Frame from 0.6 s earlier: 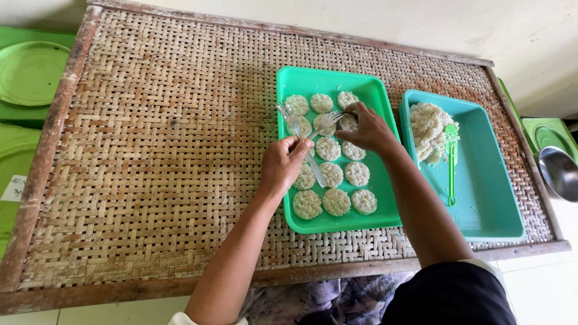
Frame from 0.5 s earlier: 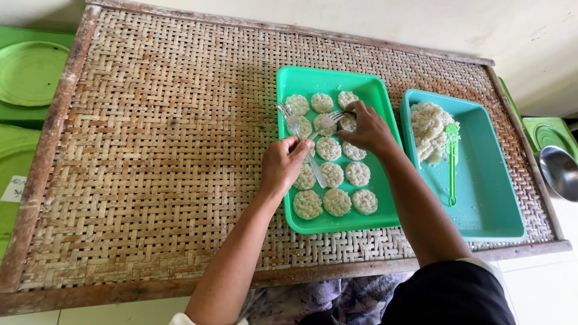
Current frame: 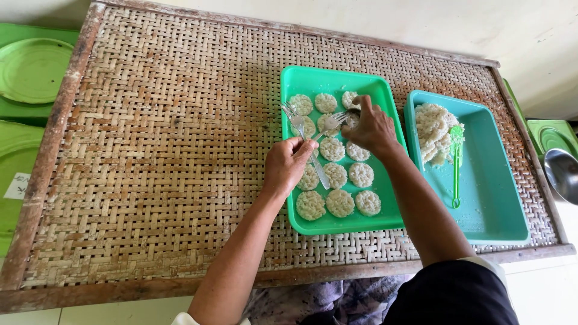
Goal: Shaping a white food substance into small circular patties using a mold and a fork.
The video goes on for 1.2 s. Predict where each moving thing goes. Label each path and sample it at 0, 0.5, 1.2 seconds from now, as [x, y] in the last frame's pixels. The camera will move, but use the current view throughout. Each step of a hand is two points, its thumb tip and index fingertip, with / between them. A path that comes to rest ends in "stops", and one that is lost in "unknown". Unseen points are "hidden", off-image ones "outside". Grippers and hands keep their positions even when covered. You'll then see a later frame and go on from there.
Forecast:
pair of metal forks: [308, 143] [320, 146] [432, 174]
metal ring mold: [352, 120] [500, 142] [473, 191]
left hand: [313, 143]/[315, 151] [324, 146]/[326, 153] [437, 174]/[424, 182]
right hand: [341, 129]/[355, 103] [492, 161]/[505, 123] [485, 197]/[481, 175]

